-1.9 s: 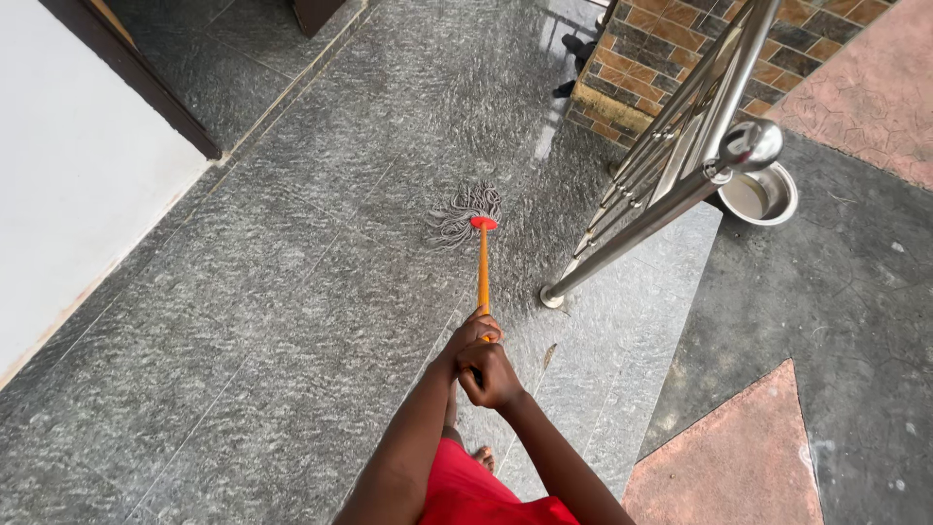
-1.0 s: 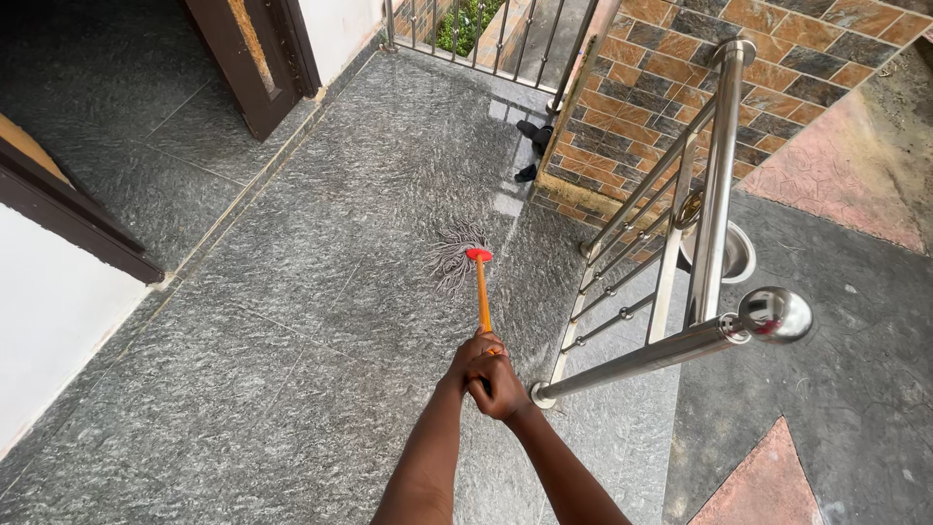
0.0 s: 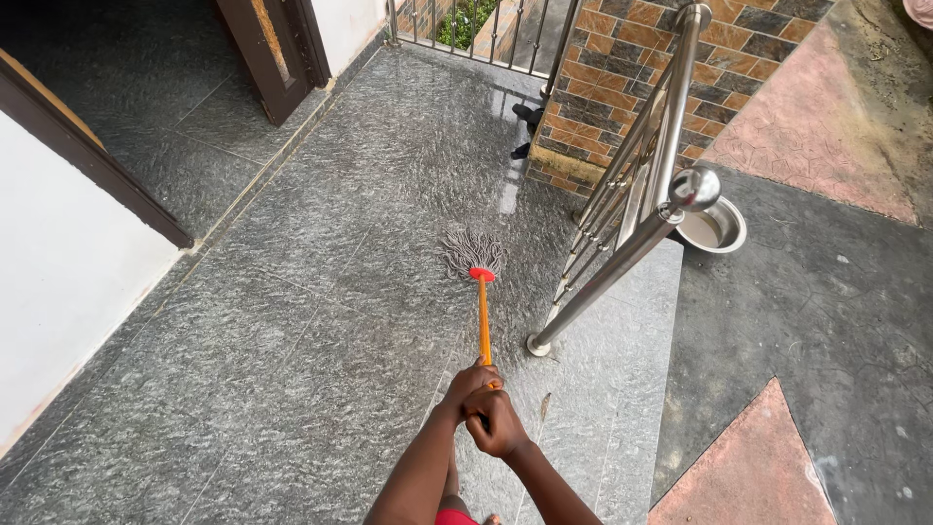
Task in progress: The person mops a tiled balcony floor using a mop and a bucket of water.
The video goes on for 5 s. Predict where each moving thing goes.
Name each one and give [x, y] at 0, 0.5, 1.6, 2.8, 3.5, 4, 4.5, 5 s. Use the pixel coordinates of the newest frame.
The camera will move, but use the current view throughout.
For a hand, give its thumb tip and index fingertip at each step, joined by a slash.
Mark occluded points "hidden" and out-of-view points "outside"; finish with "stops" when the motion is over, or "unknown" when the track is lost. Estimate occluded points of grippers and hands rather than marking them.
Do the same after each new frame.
string mop with orange handle: [484, 311] [503, 397] [478, 313] [446, 187] [460, 317] [469, 407] [470, 407] [448, 382]
left hand: [497, 385]/[495, 391] [539, 474]/[531, 472] [519, 419]/[512, 415] [466, 252]/[462, 252] [497, 394]/[485, 394] [545, 478]/[528, 471] [546, 468]/[527, 465] [527, 459]/[508, 458]
right hand: [473, 419]/[477, 421] outside [507, 444]/[514, 443] [439, 260]/[443, 262] [478, 423]/[485, 420] [550, 517]/[559, 521] [537, 514]/[544, 514] [511, 505]/[517, 504]

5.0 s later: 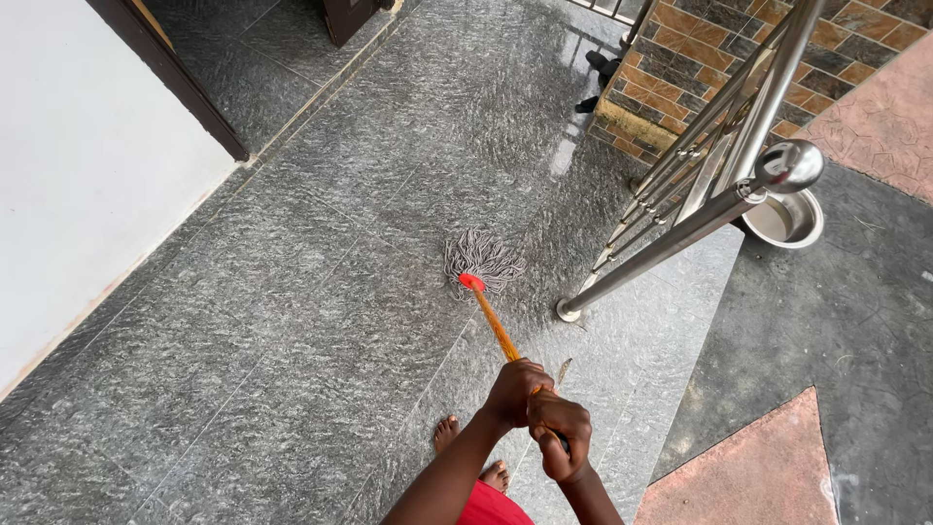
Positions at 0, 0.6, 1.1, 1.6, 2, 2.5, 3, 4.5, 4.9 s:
string mop with orange handle: [490, 315] [471, 207] [480, 123] [478, 116] [474, 160] [482, 244] [488, 339] [462, 164] [453, 105]
left hand: [554, 403]/[536, 398] [517, 284]/[502, 287] [516, 177]/[513, 163] [501, 162]/[500, 154] [515, 210]/[505, 207] [536, 313]/[521, 306] [555, 407]/[532, 402] [487, 238]/[480, 238] [478, 169]/[483, 169]
right hand: [540, 435]/[545, 436] [496, 292]/[502, 296] [507, 157]/[503, 165] [489, 150]/[489, 159] [502, 198]/[500, 208] [519, 310]/[521, 318] [538, 429]/[538, 434] [472, 236]/[475, 241] [465, 162]/[467, 167]

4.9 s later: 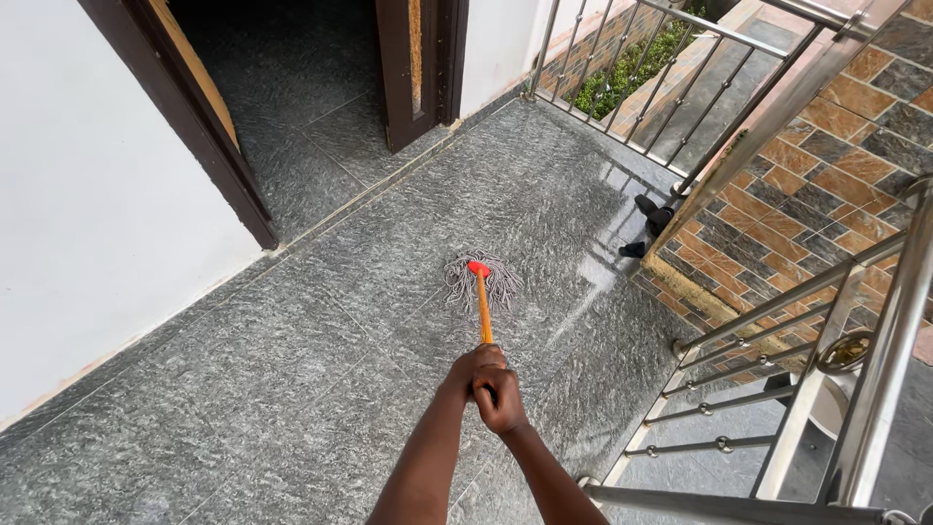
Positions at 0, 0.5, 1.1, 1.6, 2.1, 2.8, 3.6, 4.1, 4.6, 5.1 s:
string mop with orange handle: [483, 300] [487, 301] [500, 470] outside outside outside [499, 401] [486, 491] outside outside
left hand: [500, 367]/[505, 366] [503, 368]/[507, 366] outside outside outside outside [513, 488]/[513, 484] outside outside outside
right hand: [482, 389]/[483, 394] [486, 394]/[486, 398] outside outside outside outside [493, 515]/outside outside outside outside

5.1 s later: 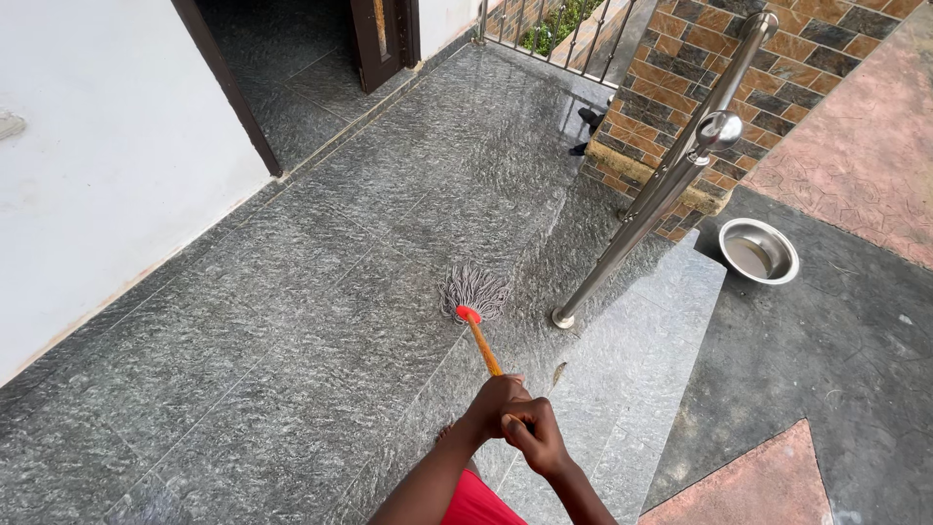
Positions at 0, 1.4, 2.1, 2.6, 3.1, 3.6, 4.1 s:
string mop with orange handle: [481, 340] [432, 228] [403, 175] [408, 192] [412, 248] [433, 312] [433, 329]
left hand: [528, 423]/[516, 415] [482, 285]/[469, 287] [440, 225]/[431, 230] [456, 239]/[444, 242] [472, 288]/[454, 291] [507, 361]/[488, 363] [506, 384]/[494, 390]
right hand: [510, 418]/[524, 438] [469, 283]/[473, 288] [425, 223]/[429, 229] [444, 233]/[446, 242] [458, 284]/[465, 296] [502, 373]/[507, 380] [508, 415]/[510, 415]

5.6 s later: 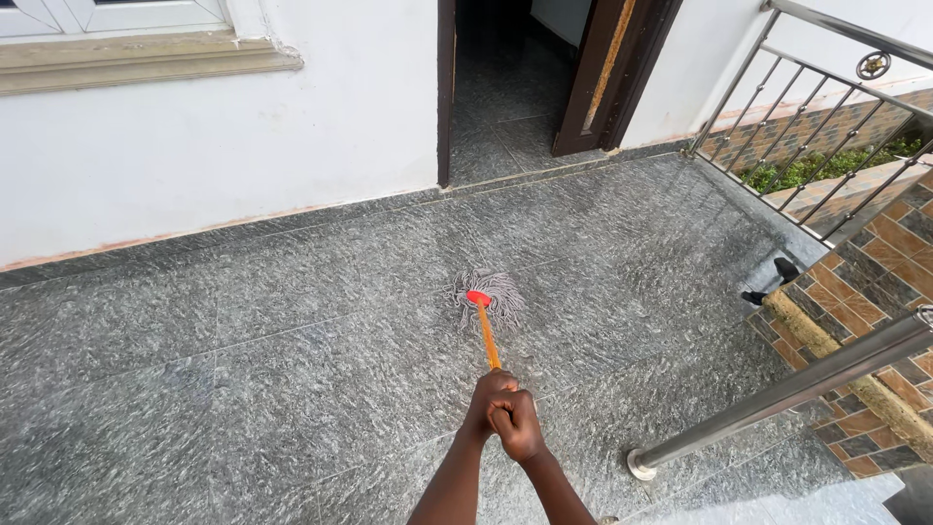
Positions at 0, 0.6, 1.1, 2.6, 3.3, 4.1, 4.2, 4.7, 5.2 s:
string mop with orange handle: [485, 330] [542, 485] outside [494, 403] [510, 512] outside outside outside [546, 443]
left hand: [520, 398]/[502, 396] outside outside [513, 490]/[507, 493] outside outside outside outside outside
right hand: [499, 412]/[500, 426] outside outside outside outside outside outside outside outside

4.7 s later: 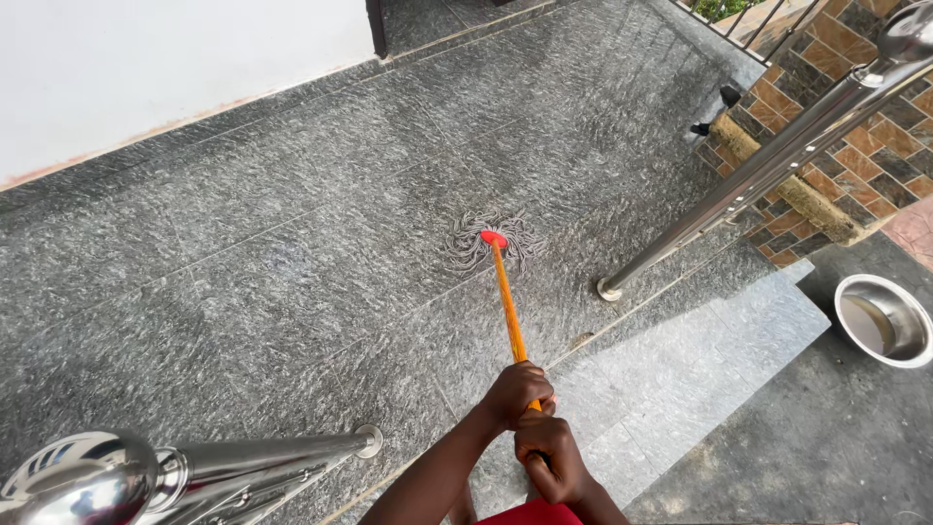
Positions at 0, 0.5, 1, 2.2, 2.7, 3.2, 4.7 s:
string mop with orange handle: [506, 290] [517, 216] [533, 162] [537, 167] [560, 221] [614, 321] [544, 220]
left hand: [552, 405]/[534, 404] [570, 309]/[559, 309] [571, 234]/[563, 237] [574, 230]/[562, 233] [602, 290]/[588, 286] [663, 398]/[647, 396] [587, 280]/[579, 285]
right hand: [533, 465]/[535, 461] [568, 338]/[572, 338] [580, 247]/[581, 249] [587, 241]/[591, 247] [627, 306]/[629, 314] [704, 460]/[707, 461] [610, 317]/[615, 319]

